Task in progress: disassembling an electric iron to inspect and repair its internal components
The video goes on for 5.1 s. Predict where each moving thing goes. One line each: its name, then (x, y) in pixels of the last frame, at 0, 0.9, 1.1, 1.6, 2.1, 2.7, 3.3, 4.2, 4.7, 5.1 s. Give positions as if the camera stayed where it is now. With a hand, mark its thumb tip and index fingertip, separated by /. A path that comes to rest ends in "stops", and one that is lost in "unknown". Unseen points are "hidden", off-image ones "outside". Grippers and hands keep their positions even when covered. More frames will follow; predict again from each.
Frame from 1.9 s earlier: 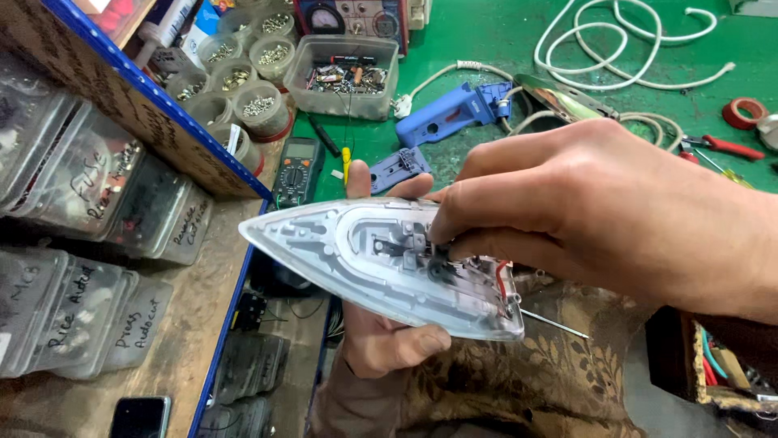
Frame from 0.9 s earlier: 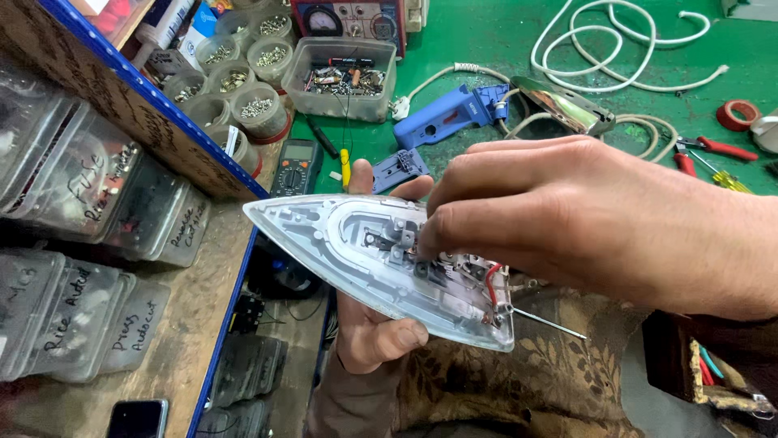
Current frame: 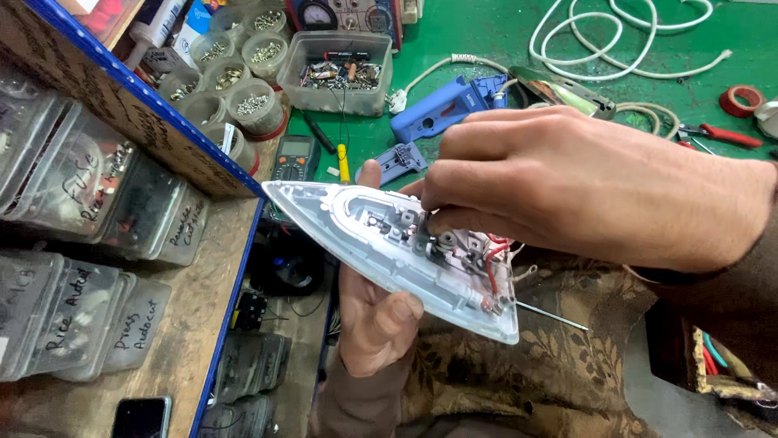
grey iron soleplate with thermostat and red wires: (396, 255) (416, 255) (417, 255) (410, 260) (412, 255) (424, 234) (421, 224) (421, 212) (474, 190) (475, 193)
left hand: (409, 299)/(368, 168) (423, 282)/(380, 186) (420, 282)/(383, 184) (403, 297)/(372, 174) (431, 308)/(364, 172) (425, 257)/(383, 171) (415, 243)/(385, 177) (418, 237)/(399, 174) (472, 209)/(458, 156) (474, 206)/(449, 150)
right hand: (437, 235)/(425, 209) (416, 198)/(484, 202) (414, 203)/(479, 203) (467, 184)/(501, 201) (607, 192)/(595, 242) (570, 262)/(575, 290) (509, 313)/(523, 318) (522, 309)/(535, 304) (730, 188)/(746, 173) (740, 180)/(754, 184)

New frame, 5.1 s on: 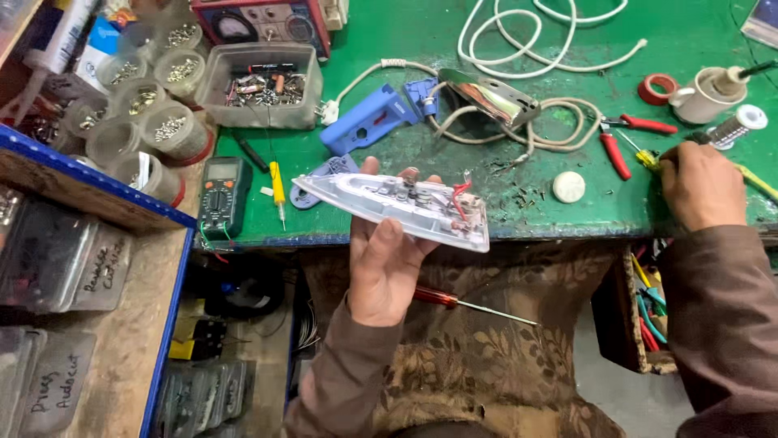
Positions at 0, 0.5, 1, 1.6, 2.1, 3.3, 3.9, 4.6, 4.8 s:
grey iron soleplate with thermostat and red wires: (399, 207) (391, 196) (394, 215) (374, 219) (381, 219) (380, 225) (374, 229) stops
screwdriver with translucent yellow handle: (648, 159) (686, 140) (530, 282) (460, 268) (466, 270) (484, 273) (481, 278) (479, 288) (479, 287)
left hand: (394, 223)/(372, 162) (388, 214)/(363, 155) (401, 238)/(360, 167) (399, 251)/(355, 171) (401, 250)/(356, 174) (387, 256)/(360, 180) (396, 264)/(353, 184) stops
right hand: (664, 161)/(677, 164) (677, 143)/(696, 136) (552, 291)/(592, 263) (469, 271)/(506, 238) (452, 270)/(496, 245) (460, 284)/(497, 250) (462, 288)/(502, 256) stops

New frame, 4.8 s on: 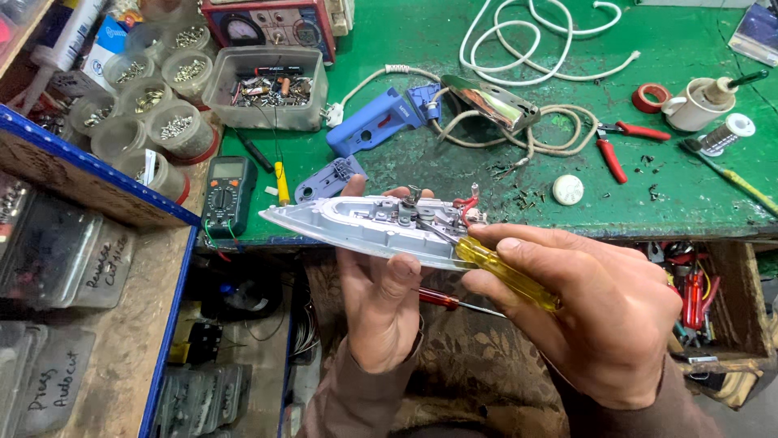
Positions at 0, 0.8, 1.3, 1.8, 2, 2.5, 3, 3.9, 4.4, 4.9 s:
grey iron soleplate with thermostat and red wires: (377, 226) (374, 225) (366, 225) (374, 252) (376, 252) (364, 258) (384, 275) (362, 203) (367, 211) (359, 213)
screwdriver with translucent yellow handle: (494, 265) (484, 267) (474, 262) (562, 272) (569, 266) (559, 290) (571, 294) (524, 228) (460, 221) (446, 219)
left hand: (402, 262)/(357, 184) (401, 263)/(359, 192) (397, 256)/(353, 193) (383, 298)/(331, 176) (397, 306)/(331, 175) (436, 309)/(315, 184) (447, 284)/(320, 224) (400, 230)/(331, 162) (384, 227)/(352, 176) (385, 233)/(349, 182)
right hand: (465, 281)/(506, 252) (461, 276)/(502, 254) (450, 273)/(494, 251) (545, 279)/(609, 251) (553, 271)/(619, 240) (555, 303)/(599, 270) (562, 299)/(603, 271) (486, 233)/(569, 187) (438, 230)/(480, 200) (424, 227)/(454, 198)

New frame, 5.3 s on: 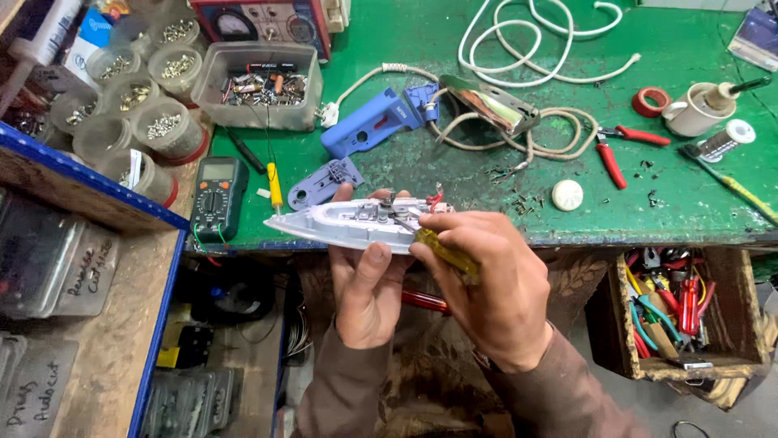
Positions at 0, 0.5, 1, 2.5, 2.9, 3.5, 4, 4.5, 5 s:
grey iron soleplate with thermostat and red wires: (359, 224) (383, 231) (379, 245) (382, 261) (382, 263) (379, 263) (379, 262) (383, 266) (385, 263)
screwdriver with translucent yellow handle: (440, 247) (527, 225) (483, 274) (453, 250) (455, 252) (462, 250) (457, 252) (454, 254) (472, 250)
left hand: (382, 248)/(347, 192) (342, 235)/(363, 187) (348, 224)/(421, 193) (358, 227)/(398, 228) (361, 228)/(399, 234) (356, 226)/(408, 221) (351, 227)/(408, 224) (357, 228)/(414, 231) (344, 225)/(424, 225)
right hand: (416, 249)/(447, 240) (497, 231)/(557, 204) (465, 287)/(504, 252) (430, 261)/(450, 214) (445, 262)/(447, 225) (446, 266)/(463, 219) (440, 270)/(459, 227) (441, 269)/(444, 233) (450, 268)/(480, 215)

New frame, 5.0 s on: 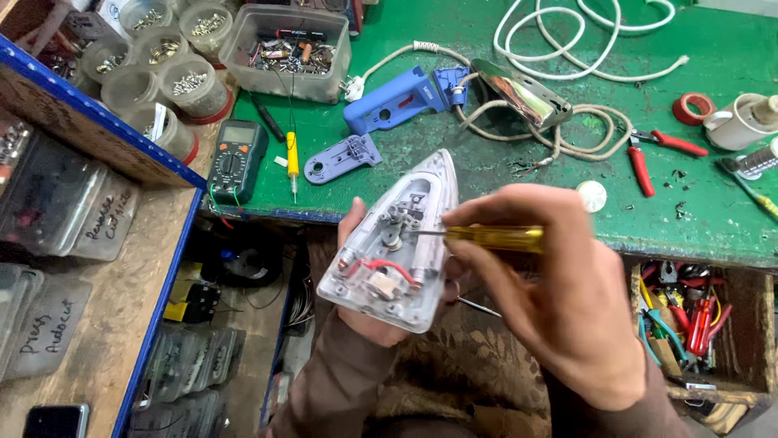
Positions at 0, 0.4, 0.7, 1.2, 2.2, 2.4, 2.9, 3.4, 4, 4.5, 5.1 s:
grey iron soleplate with thermostat and red wires: (395, 243) (399, 233) (388, 234) (377, 235) (377, 237) (377, 242) (372, 274) (365, 250) (417, 272) (401, 265) (375, 271)
screwdriver with translucent yellow handle: (486, 236) (537, 213) (461, 236) (461, 248) (463, 252) (463, 251) (465, 264) hidden hidden (482, 234) (465, 248)
left hand: (358, 200)/(438, 209) (345, 206)/(426, 188) (345, 236)/(431, 205) (368, 279)/(385, 190) (372, 284)/(380, 186) (391, 303)/(365, 189) (399, 351)/(381, 231) (373, 306)/(383, 212) (360, 239)/(421, 208) (378, 260)/(391, 202) (430, 322)/(344, 198)
right hand: (461, 252)/(500, 201) (512, 218)/(505, 183) (424, 247)/(439, 244) (428, 258)/(428, 240) (430, 260)/(427, 240) (431, 268)/(428, 247) (428, 283)/(428, 267) (440, 270)/(420, 264) (444, 247)/(426, 253) (434, 262)/(424, 230) (428, 273)/(423, 249)

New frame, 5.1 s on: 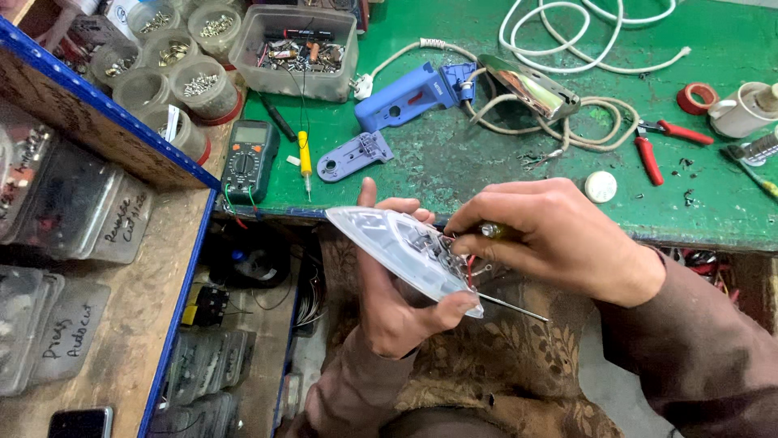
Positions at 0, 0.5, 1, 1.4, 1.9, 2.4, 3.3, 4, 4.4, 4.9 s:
grey iron soleplate with thermostat and red wires: (405, 255) (402, 247) (398, 240) (398, 245) (387, 256) (383, 258) (364, 254) (375, 257) (372, 254) (354, 264)
screwdriver with translucent yellow handle: (492, 230) (497, 200) (515, 172) (533, 175) (449, 198) hidden hidden hidden hidden hidden
left hand: (464, 301)/(369, 186) (392, 254)/(382, 183) (330, 218)/(391, 196) (351, 239)/(380, 198) (367, 263)/(361, 201) (364, 263)/(357, 201) (360, 267)/(334, 197) (331, 248)/(358, 196) (340, 252)/(355, 197) (420, 307)/(324, 204)
right hand: (456, 256)/(450, 233) (459, 223)/(454, 189) (534, 158)/(537, 146) (498, 182)/(486, 172) (409, 227)/(394, 218) (388, 224)/(415, 216) (368, 221)/(423, 221) (381, 233)/(375, 227) (389, 231)/(388, 217) (397, 239)/(438, 242)

